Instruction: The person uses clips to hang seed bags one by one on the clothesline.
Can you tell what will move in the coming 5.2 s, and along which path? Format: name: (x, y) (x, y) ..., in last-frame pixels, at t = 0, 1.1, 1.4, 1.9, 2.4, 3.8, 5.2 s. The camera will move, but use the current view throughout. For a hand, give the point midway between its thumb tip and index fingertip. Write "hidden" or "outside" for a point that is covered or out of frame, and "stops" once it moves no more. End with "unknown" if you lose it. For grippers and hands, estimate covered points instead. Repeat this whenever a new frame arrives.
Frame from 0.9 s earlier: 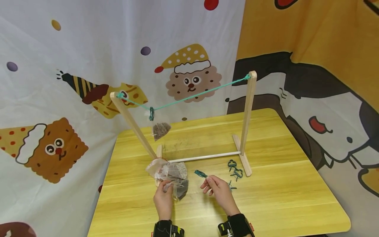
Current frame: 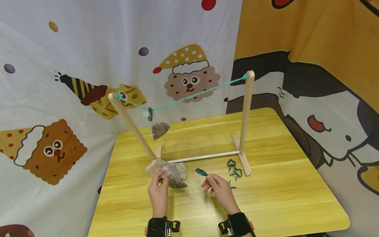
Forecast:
mesh bag of dark seeds: (176, 181) (175, 152) (178, 139) (179, 126) (181, 128) (182, 132) (184, 135)
green plastic clip: (202, 172) (209, 160) (208, 157) (210, 149) (210, 137) (189, 113) (184, 117)
left hand: (168, 174) (169, 141) (172, 123) (174, 112) (176, 112) (180, 115) (180, 116)
right hand: (208, 181) (215, 169) (215, 166) (217, 159) (217, 146) (201, 120) (193, 123)

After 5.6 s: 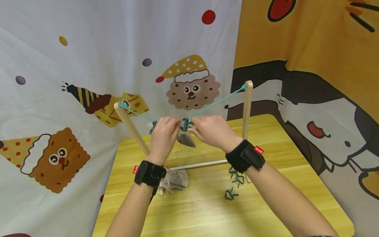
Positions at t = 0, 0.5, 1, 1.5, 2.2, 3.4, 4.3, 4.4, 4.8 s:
left hand: (183, 124) (182, 124) (184, 125) (182, 126) (184, 132) (195, 161) (198, 177) unknown
right hand: (195, 129) (190, 128) (190, 129) (188, 129) (194, 139) (222, 171) (229, 171) stops

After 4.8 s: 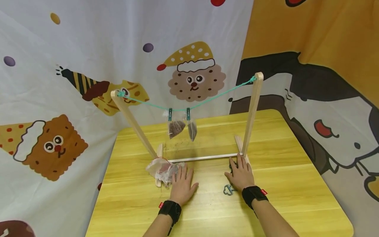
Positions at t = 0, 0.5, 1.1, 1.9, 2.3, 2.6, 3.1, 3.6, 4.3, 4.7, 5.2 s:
green plastic clip: (231, 168) (231, 168) (233, 167) (233, 168) (232, 168) (229, 169) (218, 176) (203, 181) (202, 184) (203, 183) (202, 181)
right hand: (231, 166) (233, 165) (234, 168) (234, 168) (233, 167) (228, 168) (217, 176) (202, 182) (200, 183) (203, 184) (210, 184)

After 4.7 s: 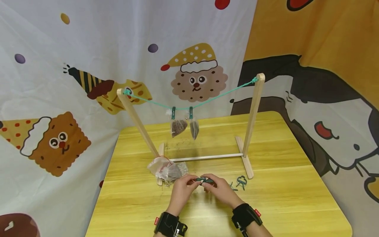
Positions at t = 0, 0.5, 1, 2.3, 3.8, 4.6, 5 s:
green plastic clip: (205, 180) (203, 178) (203, 180) (205, 184) (213, 187) stops
left hand: (202, 182) (203, 181) (203, 182) (204, 186) (170, 173) (177, 176) (181, 175)
right hand: (204, 182) (211, 183) (213, 184) (216, 186) (224, 188) stops

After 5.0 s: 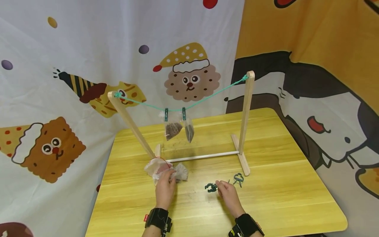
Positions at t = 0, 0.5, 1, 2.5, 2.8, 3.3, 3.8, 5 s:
mesh bag of pale seeds: (180, 173) (179, 177) (186, 165) (194, 122) (194, 125) (194, 128) stops
green plastic clip: (211, 188) (214, 181) (218, 171) (226, 148) (225, 134) (210, 116) (199, 113) (195, 113)
left hand: (177, 175) (179, 168) (185, 156) (191, 104) (193, 108) (193, 110) stops
right hand: (222, 189) (225, 184) (231, 175) (241, 152) (241, 138) (225, 121) (211, 117) (206, 117)

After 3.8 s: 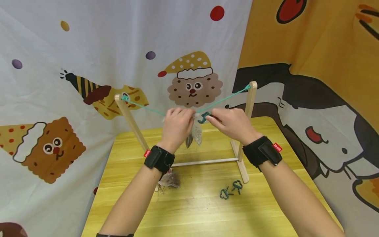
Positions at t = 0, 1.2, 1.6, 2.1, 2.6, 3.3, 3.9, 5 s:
left hand: (197, 115) (196, 117) (196, 118) (197, 120) (196, 120) (196, 123) (197, 142) (193, 178)
right hand: (216, 122) (210, 122) (206, 125) (207, 127) (205, 125) (210, 135) (214, 153) (226, 169)

